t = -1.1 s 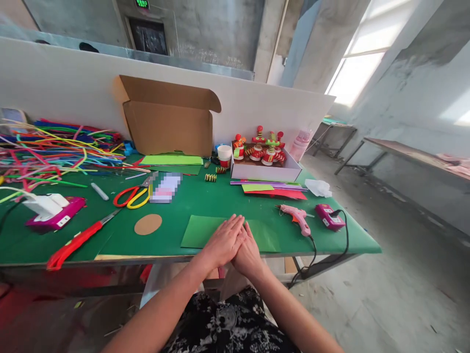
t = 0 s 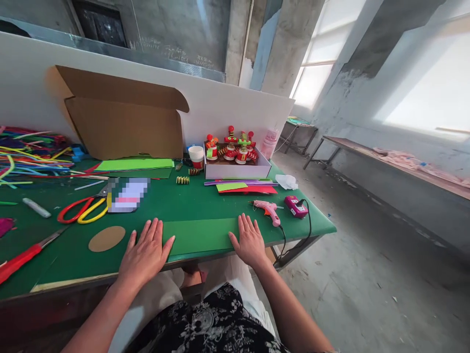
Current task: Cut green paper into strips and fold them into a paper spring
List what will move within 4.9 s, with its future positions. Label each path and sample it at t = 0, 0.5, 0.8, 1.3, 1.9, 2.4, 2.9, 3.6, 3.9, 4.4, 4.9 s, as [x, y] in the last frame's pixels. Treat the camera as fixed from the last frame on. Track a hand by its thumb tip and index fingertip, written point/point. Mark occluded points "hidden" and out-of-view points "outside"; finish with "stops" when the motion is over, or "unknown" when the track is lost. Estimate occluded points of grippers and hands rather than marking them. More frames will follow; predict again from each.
green paper sheet: [202, 236] [202, 238] [202, 236] [204, 236] [206, 236] [208, 233] stops
red-handled knife: [28, 256] [28, 256] [28, 256] [28, 256] [28, 256] [28, 256] outside [69, 269] [79, 263] [76, 262] [90, 269]
left hand: [170, 239]/[160, 222] [153, 261]/[144, 236] [198, 260]/[199, 230] [177, 258]/[177, 233] [148, 273]/[149, 249] [65, 201]/[66, 202] outside/[6, 272] [87, 275]/[113, 257] [96, 269]/[121, 252] [97, 267]/[119, 251] [109, 270]/[129, 256]
right hand: [230, 232]/[239, 216] [251, 234]/[257, 218] [194, 272]/[203, 229] [217, 263]/[227, 226] [242, 249]/[251, 226] [189, 232]/[185, 224] [180, 236]/[179, 221] stops

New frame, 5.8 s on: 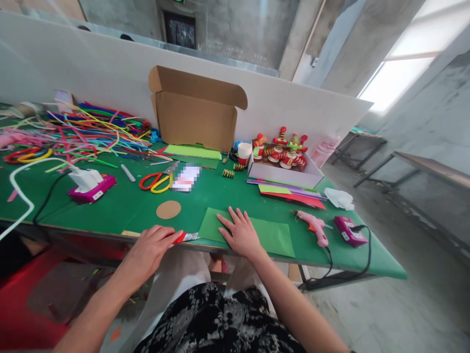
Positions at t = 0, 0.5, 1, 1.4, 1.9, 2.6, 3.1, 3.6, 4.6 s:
red-handled knife: [178, 238] [181, 239] [183, 241] [187, 245] [197, 245] [203, 245] [206, 246] [207, 248] [212, 249]
left hand: [171, 241]/[184, 234] [174, 242]/[186, 234] [171, 245]/[186, 236] [173, 248]/[186, 237] [177, 249]/[190, 238] [183, 248]/[195, 239] [186, 249]/[198, 240] [187, 249]/[200, 242] [191, 252]/[207, 242]

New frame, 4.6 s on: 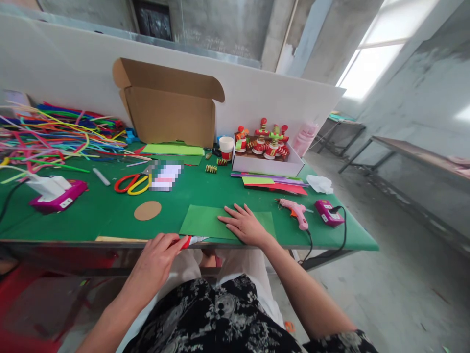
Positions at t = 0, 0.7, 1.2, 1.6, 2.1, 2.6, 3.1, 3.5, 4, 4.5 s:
red-handled knife: [185, 242] [190, 243] [194, 242] [198, 242] [200, 242] [202, 243] [206, 243] [210, 242] stops
left hand: [173, 249]/[189, 238] [177, 250]/[194, 239] [182, 250]/[198, 240] [188, 246]/[202, 237] [189, 248]/[203, 239] [191, 250]/[206, 239] [193, 250]/[208, 240] [196, 247]/[213, 238] stops
right hand: [226, 225]/[218, 217] [226, 225]/[218, 217] [226, 226]/[218, 218] [226, 226]/[217, 217] [226, 226]/[217, 217] [226, 226]/[217, 217] [226, 226]/[217, 217] [226, 225]/[217, 217] [234, 227]/[225, 218] [250, 228]/[240, 219]

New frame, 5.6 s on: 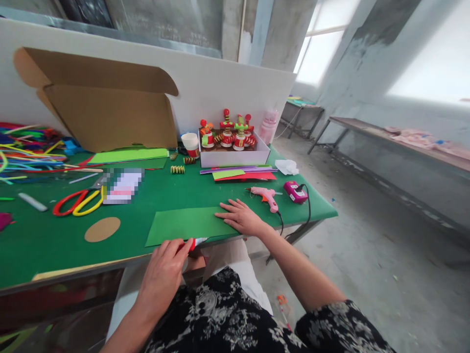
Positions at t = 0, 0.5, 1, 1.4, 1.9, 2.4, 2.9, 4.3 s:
red-handled knife: [192, 245] [196, 243] [197, 243] [198, 246] [204, 242] [207, 241] [208, 242] [194, 238]
left hand: [177, 256]/[193, 241] [181, 254]/[198, 239] [184, 254]/[199, 240] [183, 256]/[200, 242] [190, 251]/[205, 238] [192, 251]/[208, 237] [192, 252]/[208, 238] [180, 246]/[196, 233]

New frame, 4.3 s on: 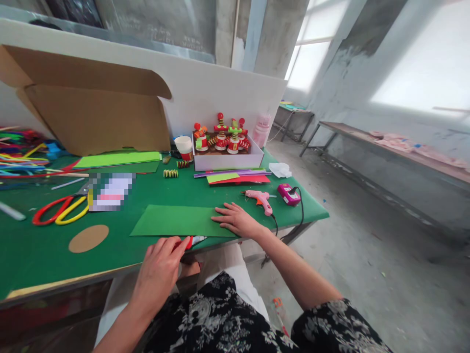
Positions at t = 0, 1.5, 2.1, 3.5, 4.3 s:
red-handled knife: [188, 243] [199, 244] [203, 244] [210, 242] [194, 246]
left hand: [173, 252]/[190, 239] [185, 255]/[203, 241] [190, 254]/[206, 240] [199, 252]/[213, 239] [179, 257]/[199, 242]

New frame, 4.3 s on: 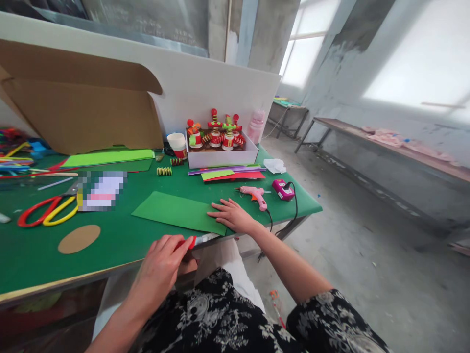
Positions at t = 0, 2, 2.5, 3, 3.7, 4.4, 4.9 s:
red-handled knife: [191, 243] outside stops
right hand: [216, 219]/[207, 214] [217, 218]/[208, 213] [222, 199]/[217, 188] [170, 191]/[174, 187] [178, 167]/[184, 172] stops

